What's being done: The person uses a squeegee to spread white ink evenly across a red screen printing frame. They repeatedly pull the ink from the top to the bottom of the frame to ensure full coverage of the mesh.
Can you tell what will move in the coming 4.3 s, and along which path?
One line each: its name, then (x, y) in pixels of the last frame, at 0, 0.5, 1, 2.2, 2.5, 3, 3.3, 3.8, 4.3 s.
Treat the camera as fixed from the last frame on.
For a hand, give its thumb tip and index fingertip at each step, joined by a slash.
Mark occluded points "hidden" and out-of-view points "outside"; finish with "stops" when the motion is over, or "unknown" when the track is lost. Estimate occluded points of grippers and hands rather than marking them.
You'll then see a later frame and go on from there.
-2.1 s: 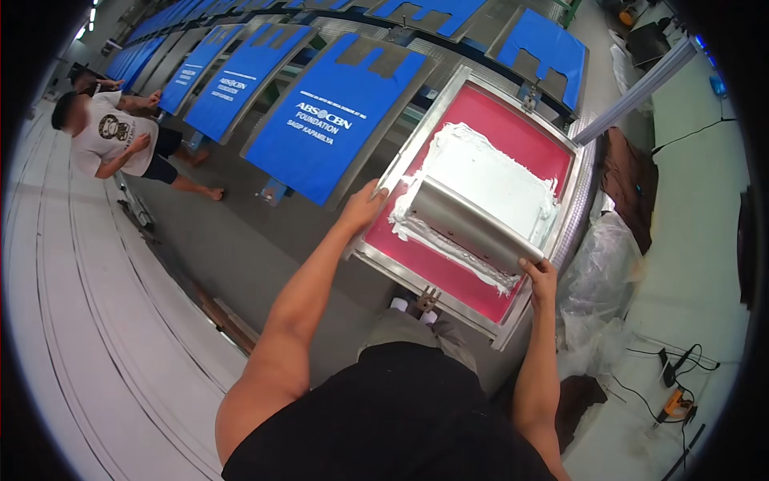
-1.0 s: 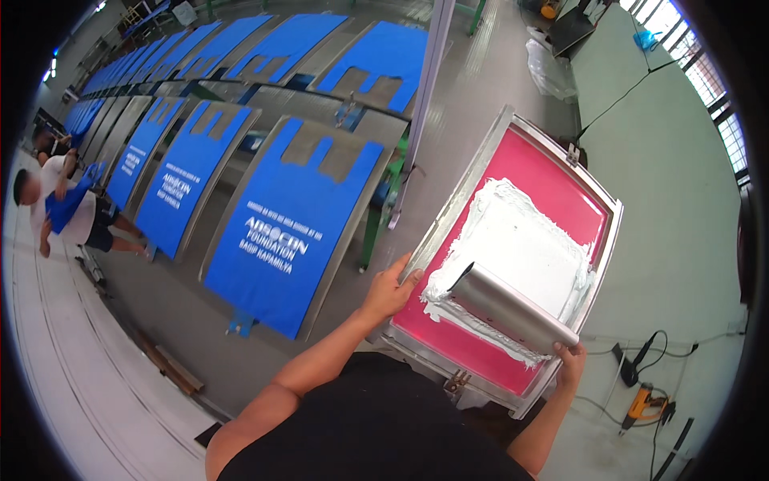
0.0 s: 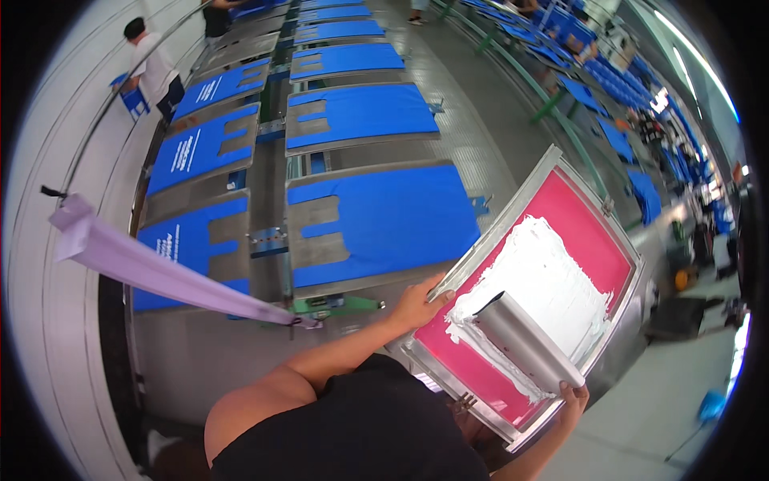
red screen printing frame: (529, 298) (557, 173) (465, 153) (405, 212) (406, 215) (417, 209) stops
metal squeegee: (529, 343) (553, 216) (475, 171) (407, 216) (411, 216) (427, 212) (450, 202) (436, 211) (476, 203)
left hand: (453, 294)/(444, 274) (496, 193)/(480, 184) (453, 236)/(434, 244) (449, 288)/(443, 307) (449, 295)/(441, 309) (461, 277)/(451, 301) (465, 242)/(457, 241) (459, 250)/(445, 251) (495, 239)/(484, 238)
right hand: (562, 386)/(571, 376) (594, 233)/(594, 224) (508, 143)/(500, 138) (405, 164)/(391, 166) (408, 166)/(396, 168) (426, 164)/(413, 166) (441, 157)/(434, 165) (427, 167)/(420, 173) (463, 165)/(456, 172)

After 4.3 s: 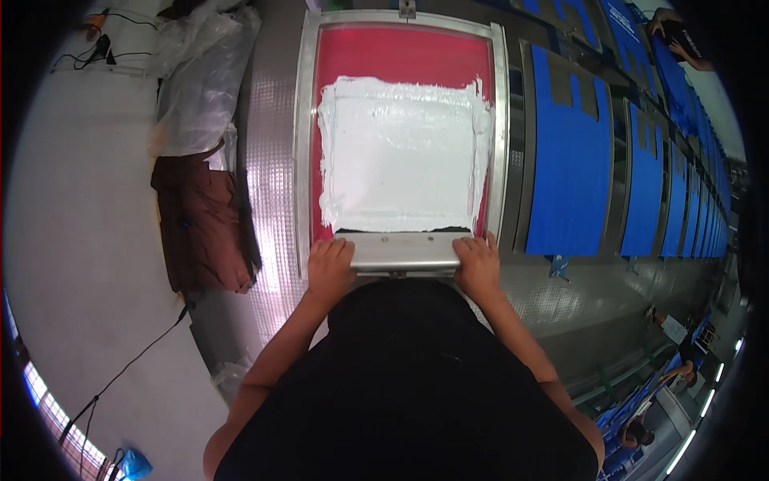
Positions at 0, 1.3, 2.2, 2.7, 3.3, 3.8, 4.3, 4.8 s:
red screen printing frame: (404, 142) (404, 142) (404, 142) (402, 140) (404, 129) (402, 126) (416, 137) (523, 152)
metal squeegee: (404, 253) (405, 198) (397, 96) (396, 76) (408, 230) (403, 184) (433, 185) (555, 198)
left hand: (348, 262)/(351, 244) (346, 207)/(350, 189) (345, 105)/(336, 89) (402, 281)/(396, 287) (408, 269)/(404, 286) (369, 242)/(361, 247) (307, 201)/(293, 189) (476, 200)/(458, 189)
right hand: (464, 259)/(457, 244) (472, 212)/(459, 192) (468, 111)/(453, 94) (465, 89)/(448, 69) (444, 236)/(430, 219) (470, 202)/(476, 185) (505, 194)/(504, 181) (601, 216)/(600, 206)

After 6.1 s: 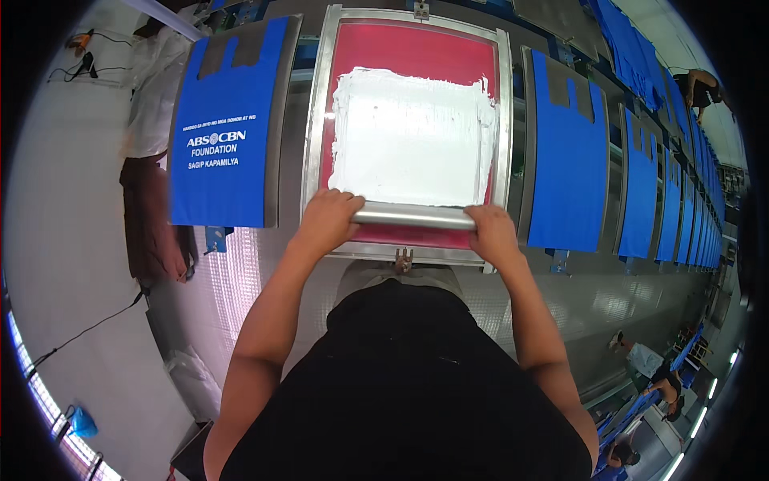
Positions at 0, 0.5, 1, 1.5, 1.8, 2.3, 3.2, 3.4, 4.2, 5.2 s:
red screen printing frame: (413, 135) (413, 135) (413, 135) (413, 135) (413, 135) (413, 135) (413, 135) (413, 135) (413, 135) (383, 222)
metal squeegee: (413, 218) (431, 127) (422, 187) (432, 89) (429, 189) (429, 179) (427, 84) (424, 138) (412, 69) (361, 389)
left hand: (356, 220)/(357, 198) (379, 132)/(386, 113) (364, 203)/(368, 186) (384, 99)/(378, 87) (369, 189)/(377, 170) (371, 177)/(377, 162) (380, 88)/(377, 80) (368, 142)/(368, 128) (390, 242)/(371, 251) (371, 402)/(365, 406)
right hand: (478, 227)/(473, 208) (485, 140)/(478, 128) (479, 207)/(470, 189) (487, 111)/(477, 100) (486, 193)/(476, 175) (492, 187)/(478, 170) (483, 109)/(473, 95) (488, 155)/(476, 141) (487, 90)/(474, 73) (411, 403)/(409, 388)

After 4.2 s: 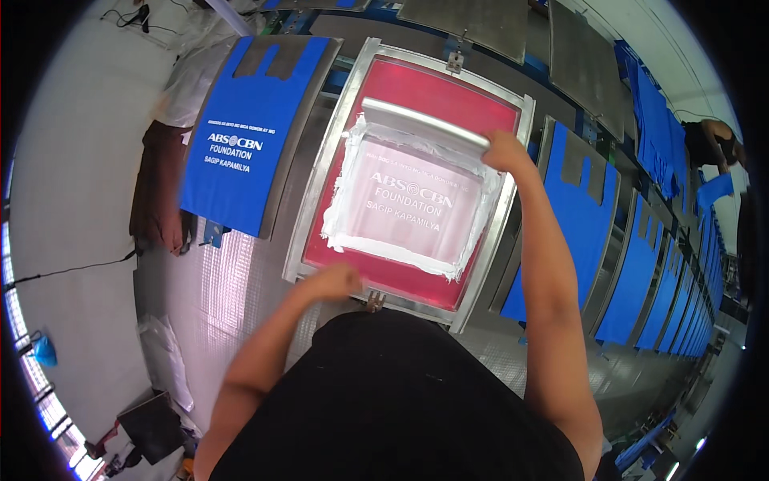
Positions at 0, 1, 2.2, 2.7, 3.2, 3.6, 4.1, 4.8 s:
red screen printing frame: (416, 183) (371, 266) (407, 194) (402, 186) (398, 189) (395, 190) (379, 188) (379, 188)
metal squeegee: (427, 125) (316, 400) (388, 228) (393, 218) (389, 217) (386, 238) (371, 211) (343, 258)
left hand: (371, 281)/(353, 284) (325, 415)/(320, 418) (311, 214)/(309, 205) (312, 209)/(304, 200) (310, 207)/(304, 199) (303, 222)/(289, 206) (320, 201)/(327, 189) (299, 262)/(302, 251)
right hand: (491, 157)/(484, 138) (358, 423)/(358, 410) (432, 251)/(437, 245) (442, 239)/(448, 231) (431, 238)/(436, 230) (426, 258)/(433, 242) (425, 233)/(424, 217) (389, 281)/(385, 268)

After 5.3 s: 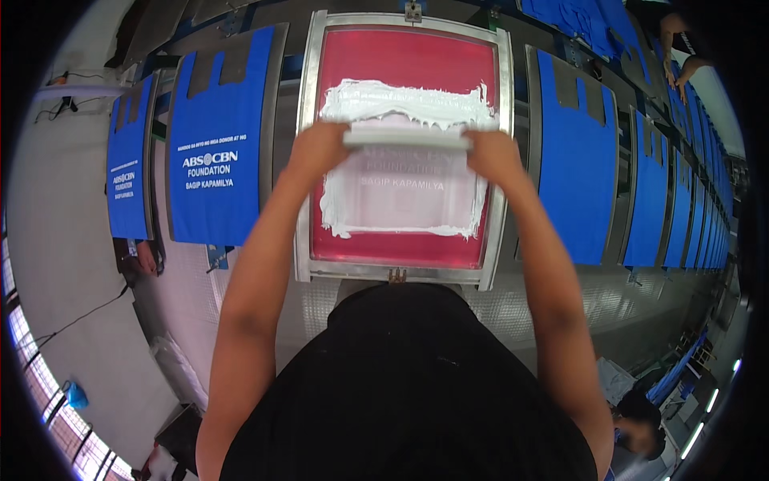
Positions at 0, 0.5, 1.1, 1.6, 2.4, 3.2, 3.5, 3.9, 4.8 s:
red screen printing frame: (406, 146) (406, 146) (406, 146) (406, 146) (390, 181) (437, 206) (437, 233) (339, 219) (320, 183)
metal squeegee: (406, 141) (417, 122) (422, 125) (413, 134) (359, 115) (452, 316) (443, 303) (351, 304) (310, 225)
left hand: (354, 159)/(349, 145) (364, 140)/(358, 124) (370, 138)/(361, 126) (362, 142)/(358, 127) (373, 342)/(376, 348) (431, 364)/(419, 372) (322, 322)/(305, 310) (234, 340)/(225, 320) (237, 234)/(236, 226)
right hand: (477, 167)/(466, 150) (475, 148)/(465, 131) (486, 150)/(474, 135) (479, 157)/(470, 140) (428, 129)/(413, 105) (519, 331)/(525, 312) (522, 316)/(522, 300) (445, 319)/(447, 297) (358, 235)/(366, 223)

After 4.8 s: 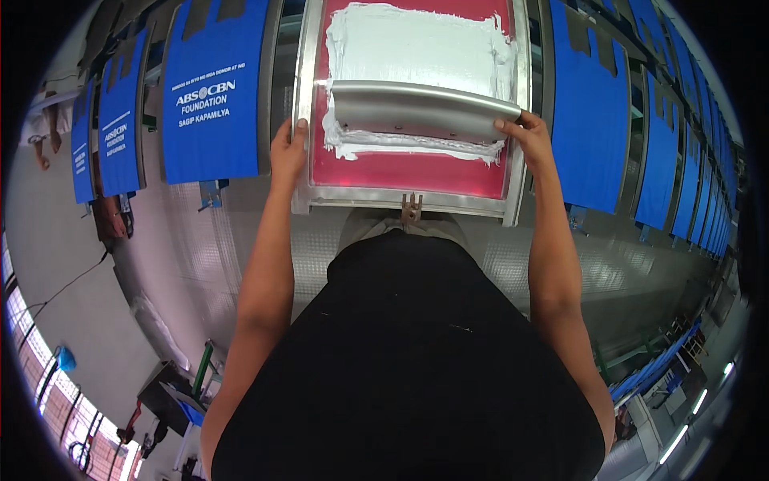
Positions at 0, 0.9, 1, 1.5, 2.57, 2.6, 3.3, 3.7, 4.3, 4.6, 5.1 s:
red screen printing frame: (416, 75) (417, 77) (417, 77) (417, 77) (417, 77) (417, 77) (417, 77) (417, 77) (417, 77) (381, 28) (338, 103)
metal squeegee: (423, 111) (367, 175) (398, 133) (441, 52) (439, 66) (435, 56) outside (439, 84) outside outside (317, 204)
left hand: (304, 119)/(295, 118) (282, 178)/(283, 150) (289, 130)/(295, 106) (361, 63)/(372, 40) (353, 61)/(362, 43) (354, 55)/(363, 39) outside (358, 72)/(368, 58) (350, 15)/(330, 10) (380, 225)/(374, 245) (358, 320)/(360, 335)
right hand: (500, 123)/(501, 114) (483, 195)/(470, 170) (515, 159)/(501, 131) (521, 79)/(508, 60) (515, 76)/(496, 58) (511, 70)/(492, 53) (506, 17)/(491, 3) (519, 99)/(501, 79) outside outside (413, 228)/(383, 186)

